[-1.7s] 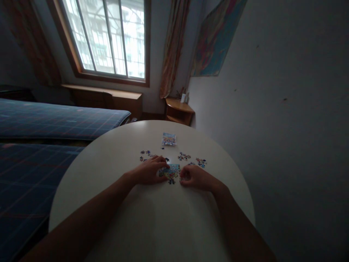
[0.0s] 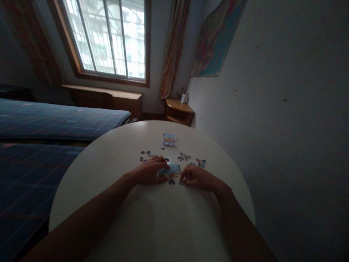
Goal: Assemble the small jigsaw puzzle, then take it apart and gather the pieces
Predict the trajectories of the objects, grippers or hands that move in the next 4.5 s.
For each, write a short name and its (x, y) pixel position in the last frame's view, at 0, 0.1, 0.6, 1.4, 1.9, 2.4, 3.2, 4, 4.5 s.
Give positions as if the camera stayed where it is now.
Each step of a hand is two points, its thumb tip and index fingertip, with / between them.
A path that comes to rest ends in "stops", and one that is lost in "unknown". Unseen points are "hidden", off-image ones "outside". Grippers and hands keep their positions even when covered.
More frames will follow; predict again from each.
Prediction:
right hand: (186, 183)/(180, 182) (187, 182)/(181, 181) (184, 184)/(181, 182) (181, 186)/(182, 181) (180, 178)/(177, 180) (179, 177)/(173, 177) (179, 181)/(181, 183) (179, 184)/(178, 182) (187, 165)/(185, 165)

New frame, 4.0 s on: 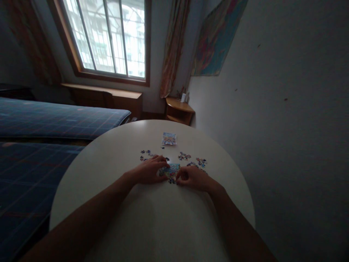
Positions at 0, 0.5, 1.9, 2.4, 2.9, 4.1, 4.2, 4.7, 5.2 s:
small jigsaw piece: hidden hidden (197, 160) (195, 161) (192, 160) (175, 169) (174, 169) (174, 171) (175, 173)
right hand: (179, 183)/(178, 181) (187, 165)/(185, 164) (199, 162)/(200, 162) (195, 164)/(196, 162) (192, 162)/(192, 159) (175, 175)/(174, 170) (174, 175)/(173, 169) (175, 176)/(172, 171) (175, 177)/(175, 172)

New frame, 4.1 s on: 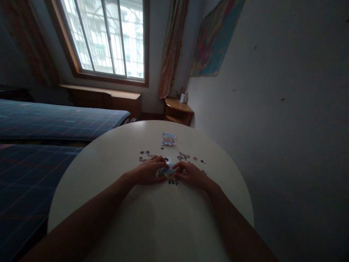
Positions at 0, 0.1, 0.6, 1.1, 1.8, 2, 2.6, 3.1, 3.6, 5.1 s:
small jigsaw piece: (195, 158) (195, 158) (195, 158) (195, 158) (195, 158) (195, 159) (193, 162) (191, 163) (190, 165) (181, 165)
right hand: (174, 175)/(173, 171) (174, 175)/(172, 170) (174, 177)/(172, 171) (175, 178)/(174, 172) (195, 159)/(194, 158) (196, 159)/(196, 157) (194, 162)/(195, 161) (191, 165)/(191, 164) (190, 164)/(194, 165) (182, 163)/(182, 164)

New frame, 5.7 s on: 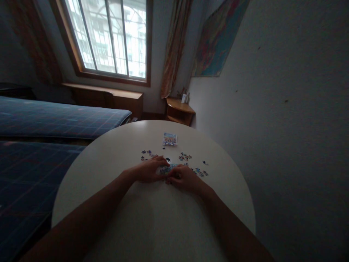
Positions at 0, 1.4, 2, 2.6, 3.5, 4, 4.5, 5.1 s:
right hand: (168, 181)/(167, 179) (171, 184)/(169, 180) (169, 183)/(170, 181) (194, 163)/(190, 160) (193, 163)/(192, 161) (192, 164)/(193, 162) (192, 164)/(193, 163) (188, 166)/(187, 162)

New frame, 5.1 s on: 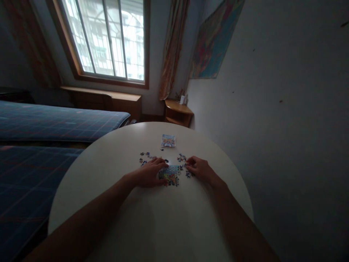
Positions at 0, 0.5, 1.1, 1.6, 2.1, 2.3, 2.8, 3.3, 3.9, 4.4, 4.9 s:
small jigsaw piece: (185, 164) (182, 165) (176, 172) (173, 180) (173, 183) stops
right hand: (187, 167)/(186, 163) (183, 166)/(180, 163) (177, 175)/(175, 173) (172, 180)/(174, 181) (173, 182)/(174, 182) (174, 180)/(174, 180) (174, 182)/(176, 180) (190, 169)/(187, 165) (183, 168)/(181, 163) (189, 167)/(187, 163) (186, 166)/(187, 165)

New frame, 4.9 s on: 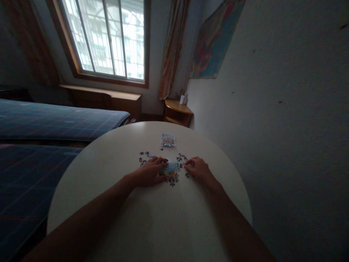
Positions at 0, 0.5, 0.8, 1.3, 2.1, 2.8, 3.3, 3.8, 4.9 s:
small bluish jigsaw piece: (185, 165) (186, 166) (185, 166) (183, 162) (183, 163) (205, 164) (203, 165) hidden (182, 159)
left hand: (167, 178)/(170, 166) (167, 178)/(170, 165) (167, 177)/(170, 165) (168, 175)/(170, 165) (160, 183)/(158, 183) (162, 188)/(158, 186) (160, 186)/(159, 185) (160, 183)/(159, 184) (168, 170)/(167, 170)
right hand: (185, 166)/(186, 165) (187, 167)/(188, 166) (186, 166)/(187, 166) (182, 164)/(182, 162) (184, 164)/(183, 164) (207, 162)/(207, 163) (203, 165)/(205, 164) unknown

